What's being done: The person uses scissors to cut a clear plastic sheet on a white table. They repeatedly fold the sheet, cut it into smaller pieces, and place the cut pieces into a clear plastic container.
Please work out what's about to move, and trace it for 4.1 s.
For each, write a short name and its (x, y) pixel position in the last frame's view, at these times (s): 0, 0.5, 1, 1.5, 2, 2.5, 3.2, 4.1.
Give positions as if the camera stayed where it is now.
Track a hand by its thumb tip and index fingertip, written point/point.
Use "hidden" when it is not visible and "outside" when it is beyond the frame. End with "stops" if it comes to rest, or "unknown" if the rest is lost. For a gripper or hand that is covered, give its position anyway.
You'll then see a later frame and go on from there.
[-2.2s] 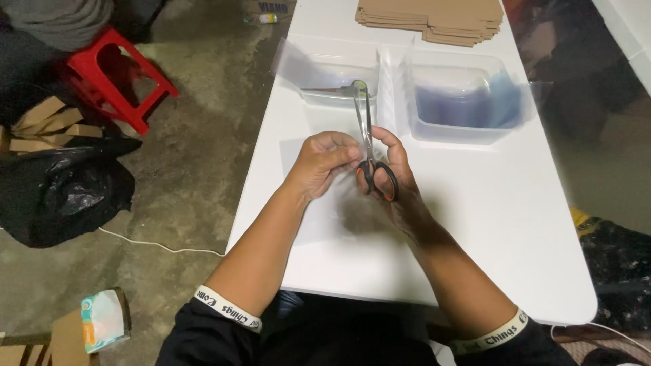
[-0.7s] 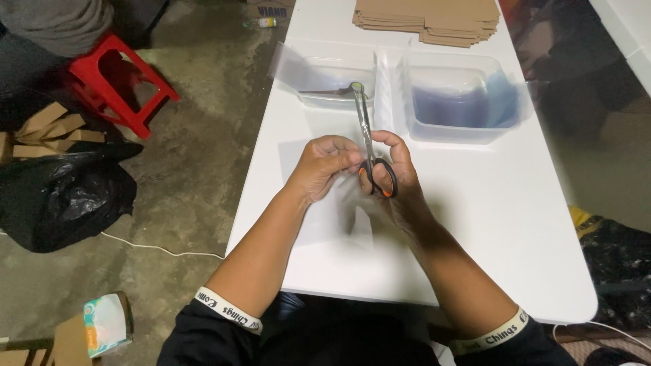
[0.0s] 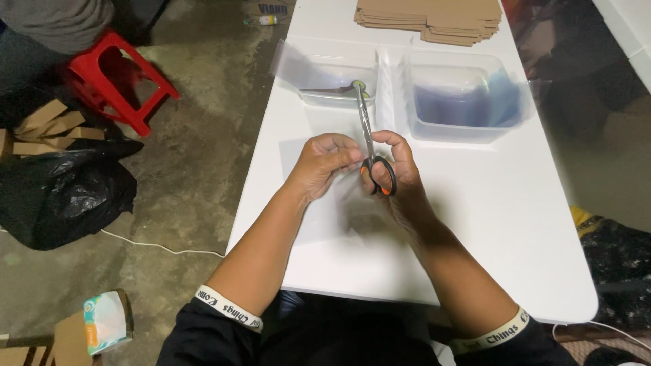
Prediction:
black and orange scissors: (370, 153) (376, 152) (374, 152) (376, 152) (375, 152) (373, 153) (386, 152) (365, 159)
clear plastic sheet: (356, 183) (355, 184) (355, 185) (355, 186) (355, 187) (354, 186) (323, 135) (336, 159)
left hand: (361, 154)/(355, 147) (369, 159)/(364, 151) (365, 158)/(362, 151) (370, 159)/(366, 151) (370, 159)/(363, 153) (368, 159)/(360, 154) (316, 121)/(312, 119) (312, 115)/(309, 117)
right hand: (374, 164)/(373, 138) (384, 161)/(381, 135) (380, 161)/(378, 138) (383, 161)/(380, 140) (384, 161)/(381, 138) (378, 163)/(378, 141) (389, 170)/(388, 154) (363, 161)/(356, 160)

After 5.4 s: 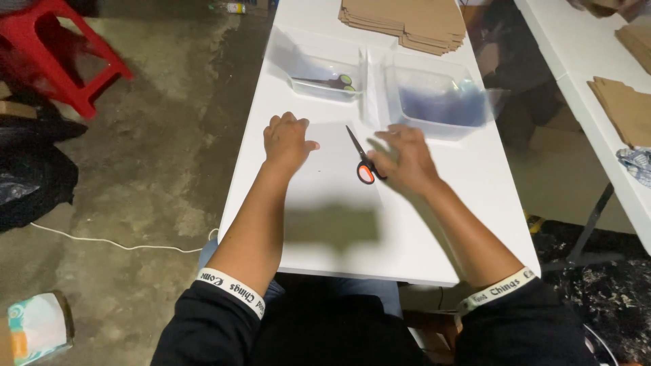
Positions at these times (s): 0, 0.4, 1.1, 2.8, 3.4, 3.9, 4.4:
black and orange scissors: (362, 158) (371, 149) (427, 163) stops
clear plastic sheet: (328, 173) (330, 168) (333, 169) (345, 153) (341, 145) (347, 151) (355, 153)
left hand: (311, 145)/(304, 127) (310, 141)/(306, 134) (316, 141)/(313, 130) (325, 115)/(310, 112) (319, 117)/(306, 99) (266, 83)/(304, 90) (309, 100)/(311, 105)
right hand: (373, 154)/(377, 135) (374, 169)/(368, 158) (358, 179)/(375, 150) (382, 156)/(381, 163) (371, 170)/(380, 175) (391, 152)/(390, 150) (402, 149)/(401, 141)

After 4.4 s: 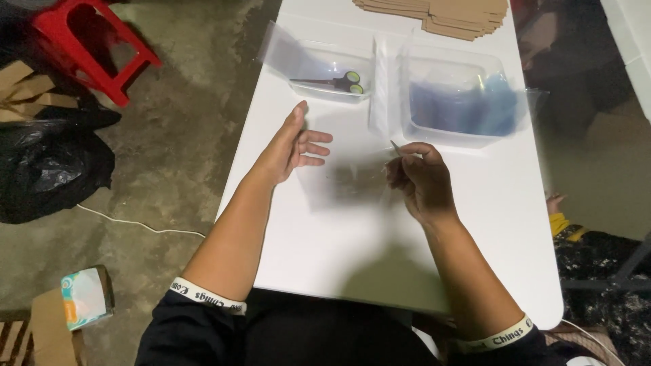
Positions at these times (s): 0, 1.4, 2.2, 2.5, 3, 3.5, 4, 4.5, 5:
clear plastic sheet: (351, 163) (355, 143) (366, 161) (368, 164) (366, 162) (373, 175) (371, 172) (368, 180) (367, 182)
left hand: (297, 108)/(308, 107) (330, 138)/(308, 108) (315, 122)/(325, 111) (334, 135)/(334, 109) (343, 145)/(344, 124) (356, 159)/(365, 139) (352, 157)/(359, 138) (343, 146)/(346, 131) (344, 146)/(346, 134)
right hand: (404, 159)/(404, 149) (400, 163)/(398, 152) (413, 156)/(411, 145) (388, 169)/(385, 144) (350, 193)/(348, 168) (400, 156)/(401, 138) (384, 166)/(386, 146) (379, 171)/(379, 151) (381, 166)/(375, 159)

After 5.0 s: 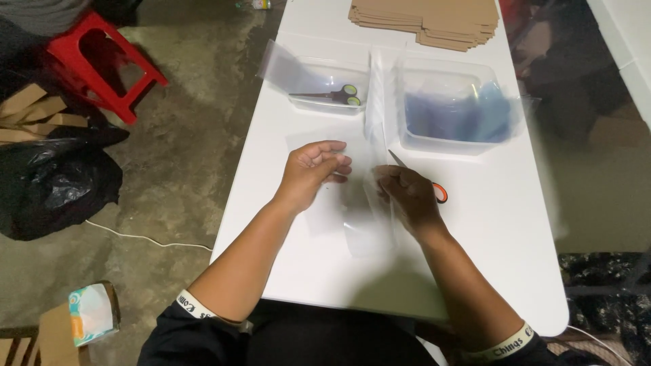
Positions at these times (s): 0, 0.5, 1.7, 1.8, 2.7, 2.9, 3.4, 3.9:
left hand: (342, 159)/(344, 146) (341, 158)/(345, 147) (339, 159)/(343, 149) (339, 157)/(342, 148) (352, 168)/(357, 159) stops

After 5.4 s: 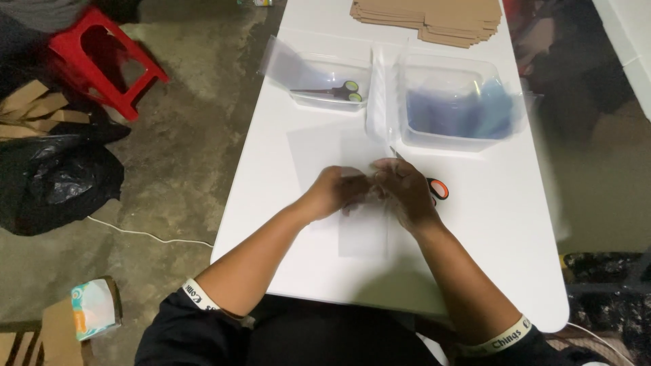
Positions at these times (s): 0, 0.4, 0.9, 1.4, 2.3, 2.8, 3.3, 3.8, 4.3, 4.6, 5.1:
clear plastic sheet: (364, 193) (336, 147) (330, 148) (330, 147) (328, 148) (326, 148) (327, 151) (329, 154) (361, 197) stops
left hand: (368, 181)/(370, 190) (328, 139)/(334, 150) (328, 137)/(335, 150) (326, 137)/(331, 152) (328, 137)/(332, 154) (331, 139)/(331, 156) (333, 143)/(333, 155) (337, 149)/(336, 158) (366, 186)/(367, 190) (368, 184)/(368, 192) (332, 145)/(335, 148)
right hand: (373, 171)/(374, 167) (364, 186)/(368, 174) (362, 188)/(368, 179) (368, 187)/(368, 183) (366, 188)/(370, 181) (366, 188)/(370, 182) (367, 188)/(370, 181) (370, 177)/(365, 178) (375, 175)/(379, 183) stops

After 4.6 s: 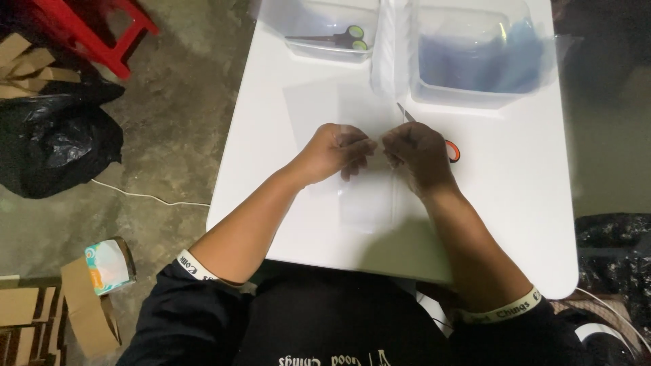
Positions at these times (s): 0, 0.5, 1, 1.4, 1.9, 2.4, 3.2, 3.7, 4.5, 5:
clear plastic sheet: (366, 161) (366, 161) (368, 161) (363, 165) (359, 164) (360, 174) (356, 168) (352, 161) (320, 122) (302, 107)
left hand: (372, 144)/(372, 154) (333, 100)/(336, 104) (356, 126)/(360, 129) (361, 124)/(372, 143) (369, 141)/(372, 145) (376, 161)/(374, 167) (367, 149)/(365, 154) (363, 136)/(363, 141) (315, 94)/(316, 103) (297, 81)/(301, 92)
right hand: (384, 137)/(388, 145) (381, 139)/(385, 149) (381, 140)/(385, 148) (374, 143)/(380, 151) (371, 145)/(377, 151) (387, 144)/(396, 149) (405, 126)/(399, 129) (368, 146)/(371, 161) (355, 162)/(359, 183) (361, 163)/(362, 178)

